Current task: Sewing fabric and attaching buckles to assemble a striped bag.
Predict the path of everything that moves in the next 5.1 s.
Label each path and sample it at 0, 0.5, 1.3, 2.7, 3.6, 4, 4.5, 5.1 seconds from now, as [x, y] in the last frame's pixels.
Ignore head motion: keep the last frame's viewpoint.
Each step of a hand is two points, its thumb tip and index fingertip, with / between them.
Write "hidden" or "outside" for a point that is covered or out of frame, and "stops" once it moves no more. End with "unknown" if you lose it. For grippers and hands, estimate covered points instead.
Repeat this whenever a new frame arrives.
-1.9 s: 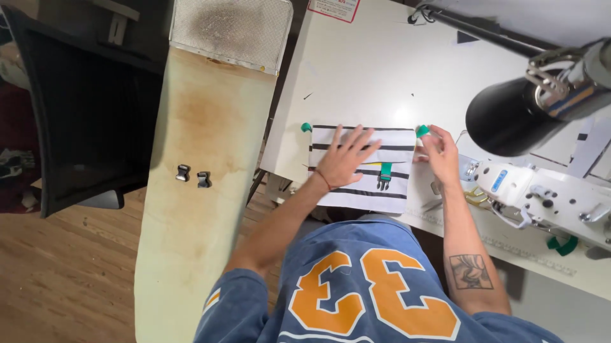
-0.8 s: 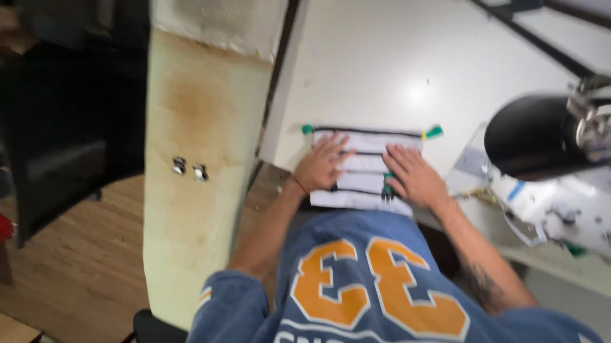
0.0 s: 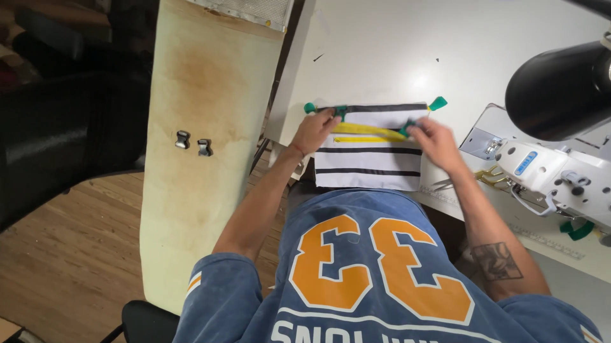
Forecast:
white bag with black stripes and yellow lining: [370, 148] [372, 122] [384, 120] [381, 122] [379, 116] [381, 116] [381, 126] [360, 120]
left hand: [342, 119]/[339, 120] [320, 98]/[305, 95] [347, 131]/[338, 111] [364, 146]/[372, 142] [323, 129]/[314, 111] [323, 134]/[307, 118] [325, 164]/[307, 174] [343, 165]/[337, 165]
right hand: [408, 128]/[408, 129] [337, 146]/[348, 143] [383, 143]/[384, 133] [370, 149]/[360, 139] [378, 84]/[341, 95] [357, 151]/[356, 138] [355, 160]/[355, 156] [360, 94]/[363, 90]

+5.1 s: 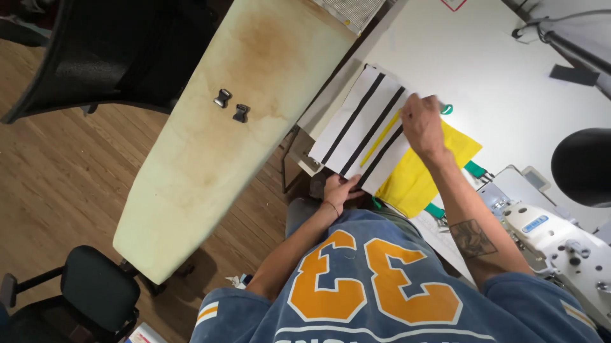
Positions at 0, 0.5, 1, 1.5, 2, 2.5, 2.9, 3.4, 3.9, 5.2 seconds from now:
white bag with black stripes and yellow lining: [393, 141] [393, 124] [379, 117] [383, 125] [390, 161] [397, 140] [439, 115] [431, 129] [421, 142] [423, 141]
black plastic buckle socket: [222, 98] [222, 98] [222, 98] [222, 98] [222, 98] [222, 98] [222, 98] [222, 98] [222, 98] [218, 124]
black plastic buckle socket: [242, 112] [242, 112] [242, 112] [242, 112] [242, 112] [242, 112] [242, 112] [242, 112] [242, 112] [261, 121]
left hand: [361, 177]/[353, 176] [368, 134]/[366, 111] [342, 108]/[331, 86] [351, 143]/[336, 114] [384, 142]/[386, 116] [401, 78]/[401, 46] [399, 77]/[403, 72] [397, 115]/[426, 111] [387, 147]/[403, 136] [229, 127]/[215, 116]
right hand: [405, 117]/[409, 114] [447, 120]/[456, 103] [479, 109]/[503, 96] [482, 123]/[494, 125] [429, 176]/[450, 183] [476, 107]/[484, 101] [502, 117]/[503, 115] [462, 155]/[460, 134] [430, 177]/[441, 154] [266, 128]/[266, 121]

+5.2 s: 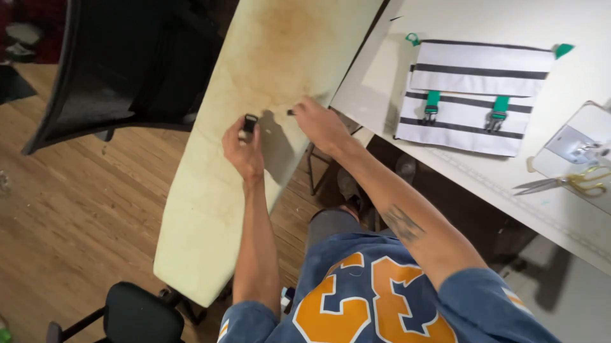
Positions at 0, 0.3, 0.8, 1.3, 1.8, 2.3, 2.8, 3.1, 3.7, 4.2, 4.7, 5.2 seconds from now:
black plastic buckle socket: [249, 125] [393, 151] [453, 125] [447, 118] [447, 123] [446, 108] [446, 105] [452, 111] stops
black plastic buckle socket: [292, 112] [463, 136] [489, 116] [489, 116] [489, 116] [489, 116] [489, 116] [489, 116] [514, 125] [534, 115] stops
left hand: [260, 126]/[245, 116] [401, 150]/[396, 150] [447, 140]/[450, 127] [433, 100]/[427, 90] [433, 100]/[425, 92] [433, 102]/[427, 96] [433, 110]/[430, 104] [433, 102]/[427, 99] [499, 108]/[506, 110] [491, 119]/[508, 113] [472, 120]/[492, 111] [426, 149]/[429, 145]
right hand: [299, 118]/[298, 111] [456, 141]/[468, 126] [449, 136]/[451, 127] [439, 132]/[437, 129] [431, 135]/[435, 136] [434, 125]/[431, 126] [433, 121]/[428, 122] [472, 138]/[477, 140] [485, 140]/[502, 138] [492, 136]/[509, 133] [506, 146]/[518, 136] [484, 153]/[483, 156]

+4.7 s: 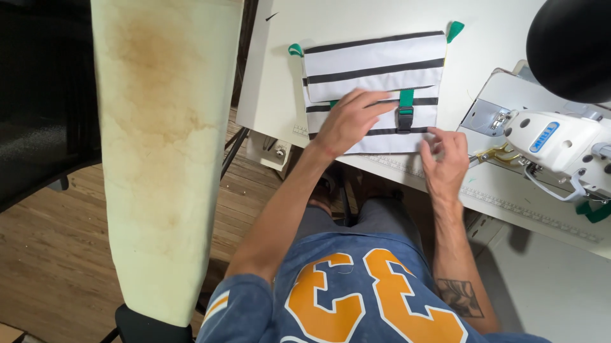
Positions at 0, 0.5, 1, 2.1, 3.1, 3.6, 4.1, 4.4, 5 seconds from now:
white bag with black stripes and yellow lining: [374, 94] [371, 100] [368, 102] [368, 118] [369, 78] [369, 76] [368, 83] [363, 81] [361, 94]
black plastic buckle socket: [327, 132] [327, 132] [327, 132] [327, 132] [327, 132] [318, 104] [315, 50] [316, 104] [304, 107]
black plastic buckle socket: [405, 121] [405, 121] [405, 121] [405, 121] [405, 121] [402, 114] [430, 78] [389, 118] [365, 129]
left hand: [379, 115]/[395, 105] [335, 157]/[339, 152] [314, 158]/[316, 157] [360, 82]/[363, 52] [343, 46]/[354, 19] [320, 94]/[324, 77] [317, 59]/[323, 47] [313, 117]/[319, 112] [307, 148]/[313, 141]
right hand: [420, 138]/[429, 125] [401, 147]/[400, 150] [409, 151]/[407, 154] [418, 99]/[449, 90] [401, 74]/[408, 37] [389, 111]/[396, 91] [416, 80]/[418, 63] [386, 134]/[387, 114] [431, 180]/[430, 170]

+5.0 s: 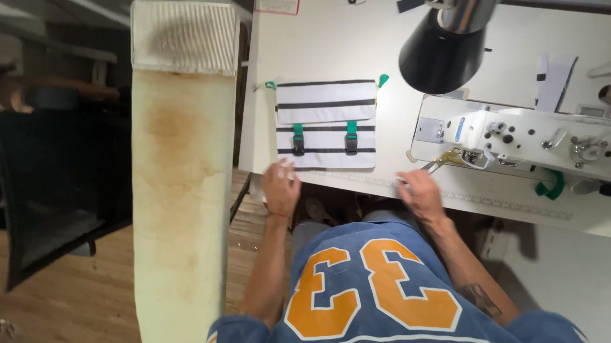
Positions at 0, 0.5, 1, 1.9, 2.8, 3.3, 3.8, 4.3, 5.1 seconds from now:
gold-handled scissors: [443, 160] [458, 174] [484, 188] stops
green webbing strap: [551, 188] [551, 188] [551, 188] [551, 188] [551, 188] [542, 186] [537, 192] [557, 105] [553, 97]
long white fabric strip with black edge: [558, 82] [558, 82] [558, 82] [558, 82] [558, 82] [558, 82] [558, 82] [558, 82] [504, 81]
small white fabric scrap with black stripe: [541, 76] [541, 76] [541, 76] [541, 76] [541, 76] [541, 76] [541, 76] [541, 76] [465, 66]
left hand: [294, 172]/[297, 165] [300, 168]/[306, 166] [314, 160]/[300, 160] [294, 234]/[292, 251] [273, 272]/[275, 285] [293, 252]/[296, 260] [446, 216]/[460, 197] [428, 182]/[437, 163] [495, 97]/[509, 78]
right hand: [399, 182]/[395, 173] [463, 186]/[467, 173] [445, 187]/[443, 178] [378, 222]/[382, 219] [475, 246]/[489, 245] [530, 188]/[538, 185] [531, 190]/[539, 183] [559, 121]/[562, 118] [549, 121]/[550, 113]

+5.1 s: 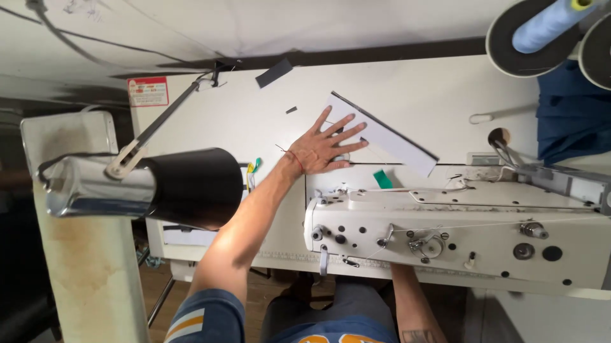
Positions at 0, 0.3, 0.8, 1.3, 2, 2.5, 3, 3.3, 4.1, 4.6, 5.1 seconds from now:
green webbing strap: [383, 179] [383, 187] [393, 232] [401, 269] [262, 225] [214, 291] [185, 286] [193, 272] [221, 249] [230, 258] [255, 239]
long white fabric strip with black edge: [384, 135] [312, 110] [248, 99] [245, 107] stops
dark rectangular fabric scrap: [274, 73] [274, 73] [274, 73] [226, 89] [183, 118] hidden hidden hidden hidden hidden hidden
small white fabric scrap with black stripe: [332, 129] [287, 121] hidden hidden [137, 150] stops
left hand: [351, 168]/[368, 143] [304, 160]/[301, 121] [247, 106]/[239, 86] [251, 106]/[240, 82] [208, 310]/[216, 305] [211, 323]/[212, 298] [201, 278]/[209, 270] [210, 265]/[212, 259] [234, 244]/[244, 239] [240, 251]/[251, 245] [257, 282]/[263, 273]
right hand: [386, 204]/[380, 198] [372, 256]/[369, 253] [383, 258]/[389, 264] [396, 254]/[397, 249] [274, 233]/[274, 222] [230, 289]/[229, 281] [204, 285]/[208, 281] [200, 274]/[213, 259] [228, 250]/[235, 241] [229, 253]/[237, 239] [260, 233]/[268, 228]

